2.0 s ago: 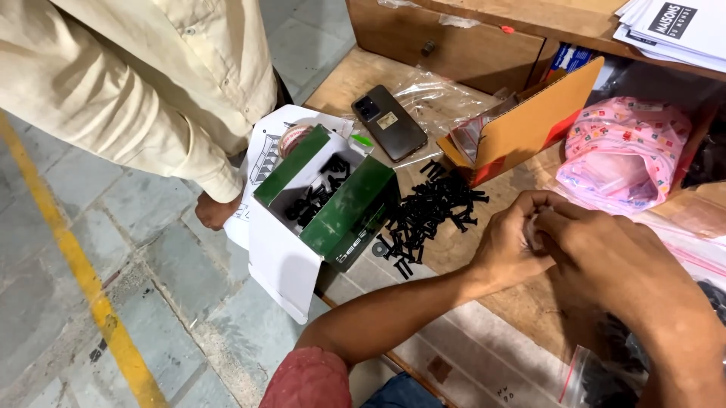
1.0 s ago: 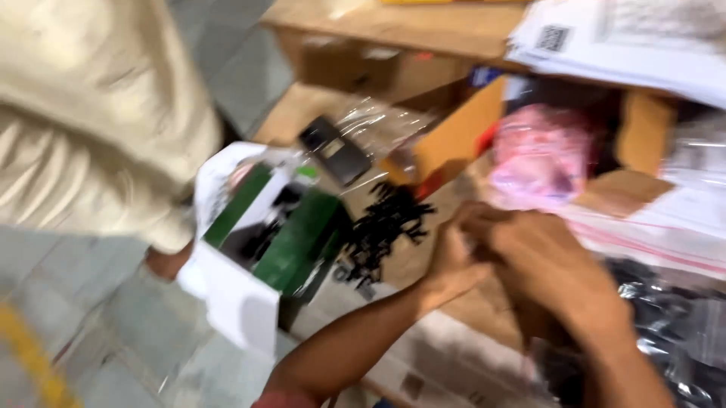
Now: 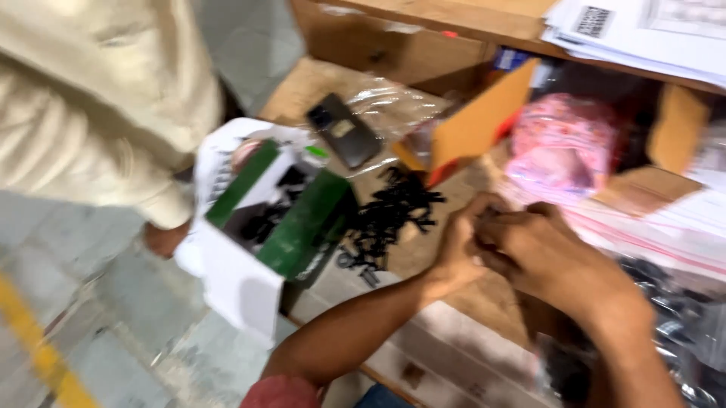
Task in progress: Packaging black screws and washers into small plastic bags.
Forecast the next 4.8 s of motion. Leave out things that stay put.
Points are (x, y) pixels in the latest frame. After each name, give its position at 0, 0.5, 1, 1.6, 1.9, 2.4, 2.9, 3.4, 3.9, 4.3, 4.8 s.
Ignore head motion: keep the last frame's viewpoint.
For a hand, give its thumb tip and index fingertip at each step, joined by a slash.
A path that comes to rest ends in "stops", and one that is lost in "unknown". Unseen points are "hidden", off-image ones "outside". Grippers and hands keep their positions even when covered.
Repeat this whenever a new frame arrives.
small clear zip bag of screws: (485, 232) (532, 253) (554, 236) (538, 213) (534, 215) (540, 216) (542, 217) (540, 219) (533, 217) stops
left hand: (516, 240)/(507, 214) (575, 266)/(552, 206) (530, 233)/(531, 214) (530, 232)/(529, 199) (522, 226)/(527, 200) (517, 224)/(532, 199) (513, 218)/(532, 200) (514, 217)/(529, 204) (514, 222)/(525, 205) stops
right hand: (481, 262)/(479, 246) (553, 250)/(547, 241) (595, 237)/(573, 220) (599, 224)/(575, 204) (607, 226)/(577, 202) (599, 218)/(587, 201) (590, 215)/(587, 202) (587, 215)/(581, 204) (587, 219)/(571, 201) (598, 226)/(565, 199) (588, 222)/(562, 200)

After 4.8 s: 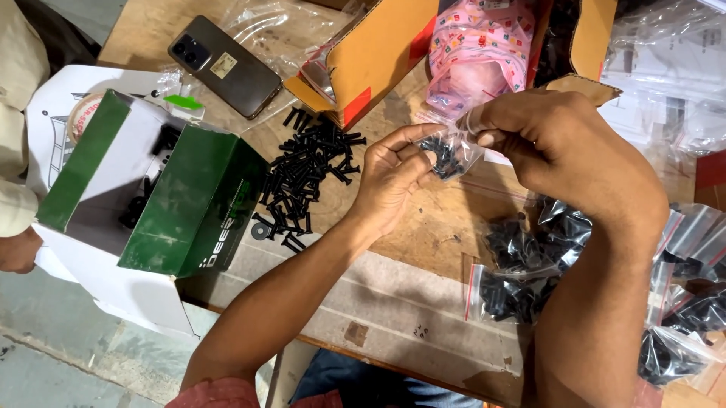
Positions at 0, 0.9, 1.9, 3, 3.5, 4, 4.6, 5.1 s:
small clear zip bag of screws: (451, 151) (451, 154) (458, 154) (460, 154) (461, 155) (427, 187) (455, 193) (471, 196)
left hand: (434, 156)/(442, 133) (433, 155)/(439, 132) (439, 170)/(444, 133) (440, 175)/(446, 132) (444, 170)/(447, 131) (476, 199)/(432, 116) (466, 218)/(450, 192) (501, 220)/(490, 198)
right hand: (506, 144)/(478, 120) (497, 143)/(476, 125) (506, 139)/(487, 117) (513, 139)/(500, 121) (518, 141)/(496, 122) (464, 201)/(443, 177) (363, 192)/(341, 174) (328, 183)/(334, 172)

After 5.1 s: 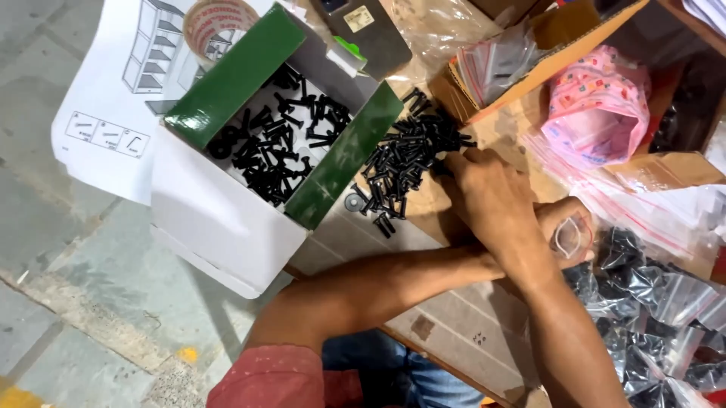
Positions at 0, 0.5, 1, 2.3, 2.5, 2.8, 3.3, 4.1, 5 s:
small clear zip bag of screws: (569, 237) (581, 250) (572, 251) (567, 207) stops
small bunch of black screws: (442, 167) (450, 197) (438, 201) (639, 200) (625, 198) (610, 198) (611, 203) stops
left hand: (598, 270)/(591, 246) (599, 273)/(588, 248) (592, 276)/(590, 252) (598, 223)/(593, 183) (597, 223)/(591, 179) (594, 224)/(593, 176) (592, 227)/(590, 182) (594, 230)/(593, 183) (590, 228)/(595, 186)
right hand: (446, 178)/(452, 169) (444, 213)/(456, 192) (435, 212)/(447, 192) (638, 215)/(644, 181) (627, 211)/(632, 182) (616, 217)/(621, 181) (617, 220)/(621, 184) (614, 220)/(623, 185) (620, 223)/(626, 187)

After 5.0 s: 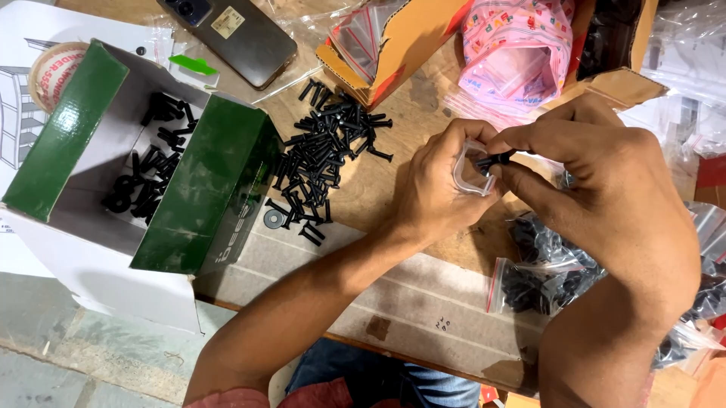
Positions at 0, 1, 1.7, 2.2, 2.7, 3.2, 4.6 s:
small clear zip bag of screws: (474, 169) (476, 168) (479, 186) (497, 218) (499, 210) (497, 207) (521, 214)
few black screws: hidden hidden hidden hidden (331, 170) (478, 147) hidden
left hand: (502, 182)/(489, 138) (506, 185)/(492, 139) (507, 218)/(513, 185) (511, 235)/(516, 212) (511, 239)/(517, 207) (518, 234)/(520, 197) (517, 223)/(516, 202)
right hand: (504, 176)/(496, 138) (506, 182)/(504, 115) (551, 134)/(559, 98) (330, 182)/(313, 163) (343, 173)/(324, 159) (489, 148)/(485, 138) (377, 178)/(376, 175)

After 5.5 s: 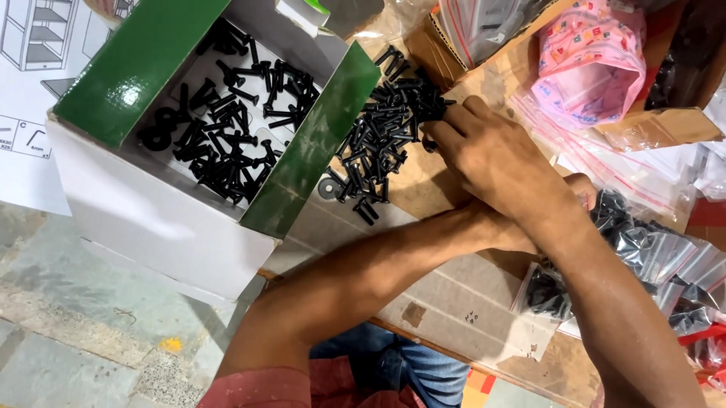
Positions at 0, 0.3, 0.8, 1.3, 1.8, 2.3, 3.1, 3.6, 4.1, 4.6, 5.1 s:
small clear zip bag of screws: (585, 204) (577, 203) (551, 207) (543, 199) (533, 208) (534, 214) (535, 223) (535, 220) (535, 219) (541, 205) (536, 190)
pair of black screws: (430, 142) (480, 143) (598, 145) (577, 191) hidden hidden hidden hidden hidden hidden hidden
black screw: hidden hidden hidden hidden hidden hidden hidden (433, 125) (442, 139) (509, 130) (598, 184)
left hand: (549, 233)/(561, 206) (548, 235)/(561, 205) (569, 227)/(580, 194) (566, 221)/(560, 179) (552, 224)/(544, 187) (532, 226)/(538, 195) (535, 232)/(537, 206) (540, 228)/(540, 208) (545, 227)/(539, 207) (553, 222)/(555, 190) (557, 207)/(555, 170)
right hand: (454, 155)/(435, 127) (440, 167)/(431, 144) (601, 155)/(607, 134) (586, 201)/(587, 181) (542, 173)/(548, 149) (446, 134)/(454, 112) (453, 138)/(442, 116) (444, 144)/(426, 118) (458, 158)/(432, 128) (529, 140)/(526, 120) (604, 198)/(610, 170)

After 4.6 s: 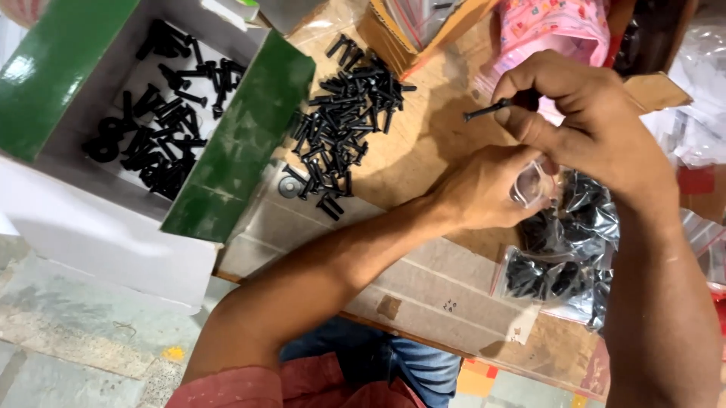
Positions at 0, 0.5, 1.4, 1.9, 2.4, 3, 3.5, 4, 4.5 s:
small clear zip bag of screws: (530, 185) (523, 170) (528, 170) (526, 169) (530, 171) hidden hidden (527, 200) (529, 197)
black screw: (487, 110) (581, 158) (586, 151) (575, 155) (573, 159) hidden hidden hidden hidden
black screw: hidden hidden hidden hidden hidden hidden (412, 94) (429, 102) (438, 110)
left hand: (542, 201)/(542, 168) (545, 185)/(540, 148) (552, 189)/(546, 147) (550, 188)/(547, 144) (553, 189)/(547, 145) (526, 198)/(537, 166) (528, 202)/(529, 180) (533, 200)/(530, 182) (533, 200)/(525, 187)
right hand: (508, 119)/(504, 98) (588, 172)/(591, 143) (591, 177)/(588, 140) (590, 169)/(594, 142) (584, 171)/(590, 144) (441, 128)/(438, 103) (425, 101)/(430, 89) (435, 111)/(432, 93) (445, 126)/(458, 121)

